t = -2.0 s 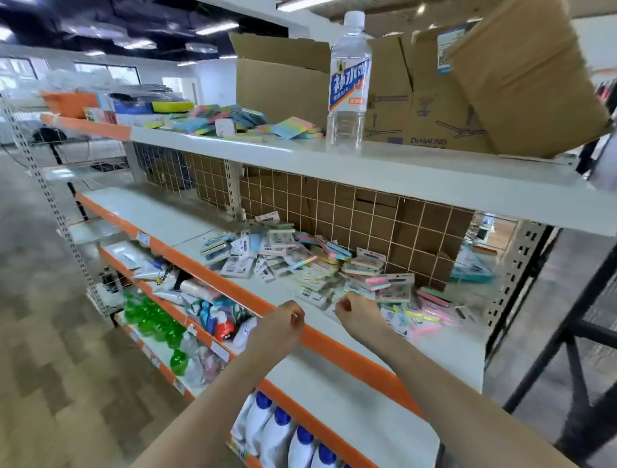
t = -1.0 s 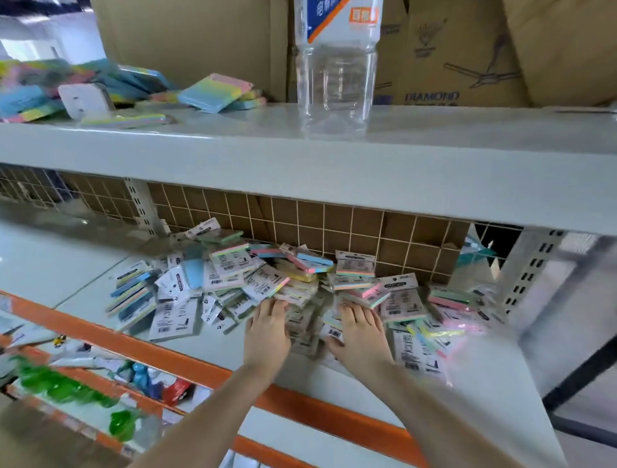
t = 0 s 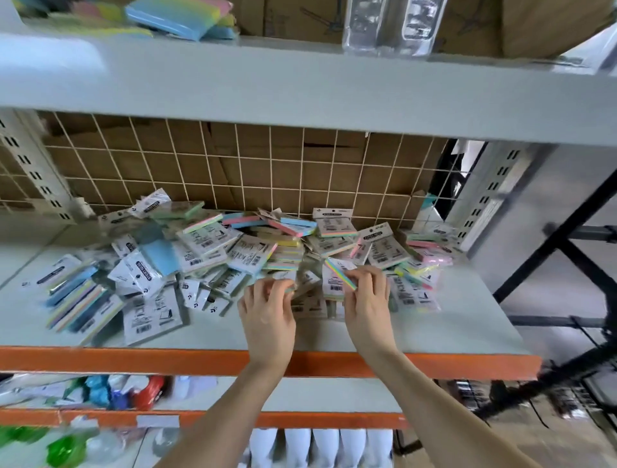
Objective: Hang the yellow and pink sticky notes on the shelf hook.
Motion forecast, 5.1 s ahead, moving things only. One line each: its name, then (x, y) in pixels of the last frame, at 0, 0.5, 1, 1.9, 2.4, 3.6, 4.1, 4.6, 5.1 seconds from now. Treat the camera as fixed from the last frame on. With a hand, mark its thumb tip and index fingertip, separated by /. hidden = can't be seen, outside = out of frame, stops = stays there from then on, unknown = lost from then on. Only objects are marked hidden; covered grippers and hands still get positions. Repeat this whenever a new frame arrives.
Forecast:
pink sticky note pack: (340, 279) (420, 275) outside outside outside outside outside outside outside
yellow sticky note pack: (276, 292) (347, 271) (523, 312) outside outside outside outside outside outside
left hand: (283, 299)/(287, 289) (327, 256)/(323, 247) (490, 324)/(488, 309) outside outside outside outside outside outside
right hand: (350, 290)/(347, 277) (438, 282)/(443, 288) outside outside outside outside outside outside outside

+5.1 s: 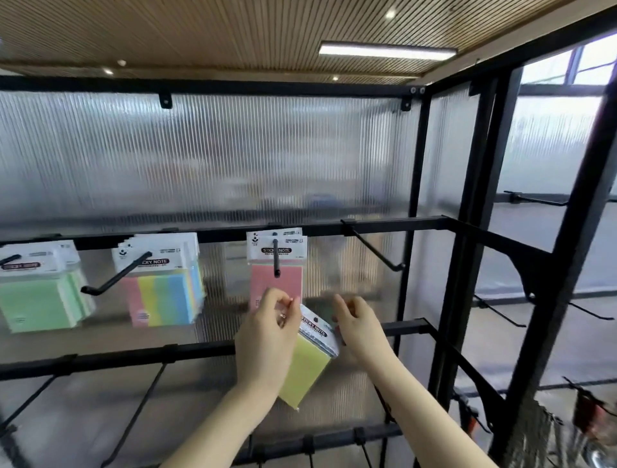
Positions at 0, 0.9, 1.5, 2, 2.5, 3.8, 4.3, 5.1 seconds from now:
yellow sticky note pack: (307, 357) (399, 310) (396, 311) (394, 313) (379, 283) (351, 261) (351, 261) hidden
left hand: (298, 299)/(289, 307) (388, 257)/(376, 255) (371, 258)/(364, 259) (374, 266)/(371, 266) (368, 274)/(358, 279) (266, 300)/(269, 276) (260, 315)/(264, 282) outside
right hand: (333, 293)/(334, 309) (409, 261)/(413, 270) (400, 254)/(404, 262) (402, 262)/(402, 269) (390, 277)/(395, 272) (286, 299)/(283, 273) (279, 325)/(272, 295) outside

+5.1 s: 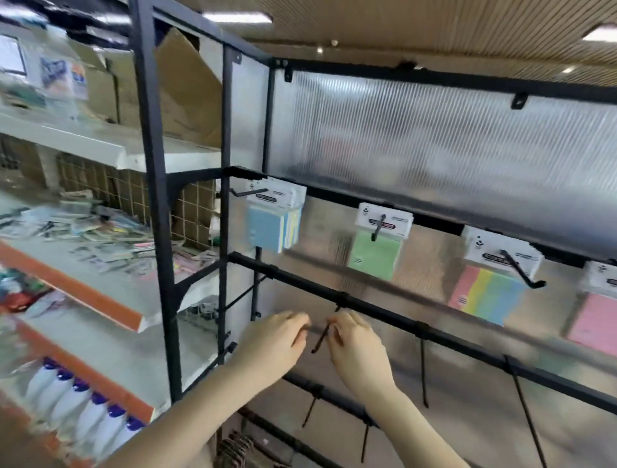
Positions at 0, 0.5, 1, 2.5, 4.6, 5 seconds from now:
pink sticky note pack: hidden hidden hidden (107, 251) (57, 270) (80, 324)
yellow sticky note pack: hidden hidden hidden (84, 244) (61, 270) (44, 304)
left hand: (307, 323)/(315, 317) (58, 338)/(73, 335) outside/(10, 287) (85, 252)/(94, 239) (44, 286)/(57, 270) (27, 290)/(77, 307)
right hand: (332, 324)/(329, 318) (79, 319)/(82, 309) (24, 276)/(31, 271) (93, 255)/(113, 247) (44, 278)/(52, 278) (40, 335)/(96, 338)

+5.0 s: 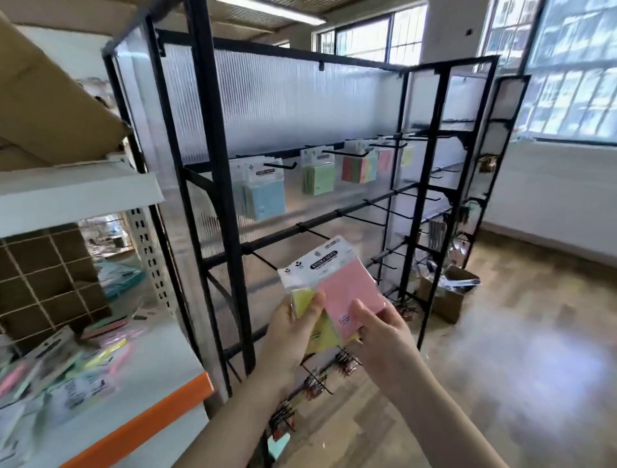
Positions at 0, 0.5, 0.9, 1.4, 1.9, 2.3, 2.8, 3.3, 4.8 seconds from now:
pink sticky note pack: (345, 289) (406, 224) (421, 203) (438, 203) (450, 167) (440, 150) (429, 153) (406, 153) (389, 153)
yellow sticky note pack: (310, 314) (376, 227) (394, 194) (412, 187) (428, 183) (438, 171) (427, 168) (400, 171) (453, 149)
left hand: (323, 295)/(322, 294) (393, 219)/(388, 219) (399, 180)/(402, 185) (415, 173)/(414, 180) (430, 166)/(424, 174) (446, 143)/(430, 153) (428, 143)/(425, 155) (397, 144)/(393, 158) (452, 134)/(451, 140)
right hand: (350, 307)/(349, 291) (406, 202)/(405, 212) (422, 188)/(423, 193) (436, 180)/(431, 187) (453, 145)/(453, 152) (440, 133)/(443, 137) (426, 136)/(430, 143) (408, 135)/(416, 142) (454, 136)/(456, 136)

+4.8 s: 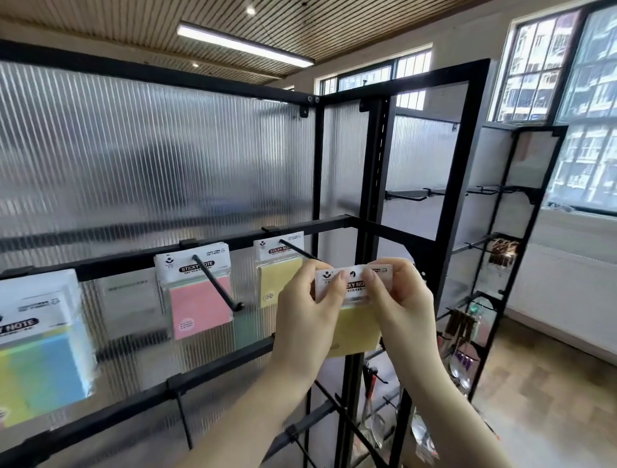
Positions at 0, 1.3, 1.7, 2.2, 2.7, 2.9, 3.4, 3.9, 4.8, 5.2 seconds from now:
yellow sticky note pack: (353, 311) (285, 272) stops
left hand: (348, 270)/(343, 289) (276, 293)/(270, 308) (246, 380)/(244, 402) outside unknown
right hand: (363, 270)/(365, 272) (304, 289)/(311, 287) (284, 348)/(280, 358) outside unknown

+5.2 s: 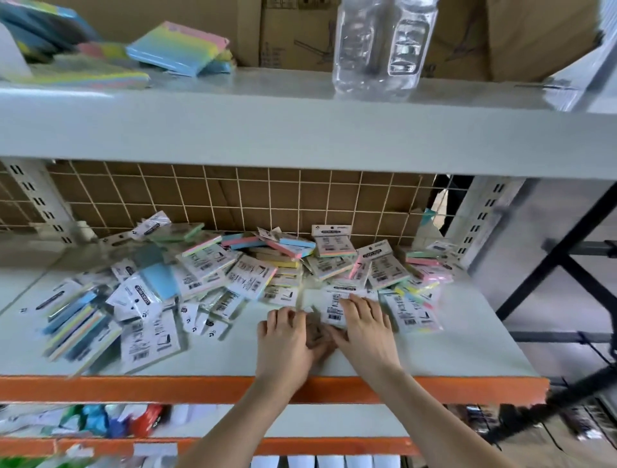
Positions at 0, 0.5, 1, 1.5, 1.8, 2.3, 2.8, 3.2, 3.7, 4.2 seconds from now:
pink sticky note pack: (345, 307) (349, 306) (359, 306) (517, 334) outside outside outside outside outside outside
yellow sticky note pack: (307, 330) (313, 329) (275, 317) (398, 332) (542, 409) outside outside outside outside outside
left hand: (331, 339)/(302, 313) (333, 343)/(306, 320) (243, 301)/(263, 292) (383, 324)/(378, 317) (530, 386)/(520, 376) outside outside outside outside outside
right hand: (325, 324)/(341, 300) (343, 308)/(351, 297) (373, 313)/(376, 323) (515, 358)/(538, 367) outside outside outside outside outside outside

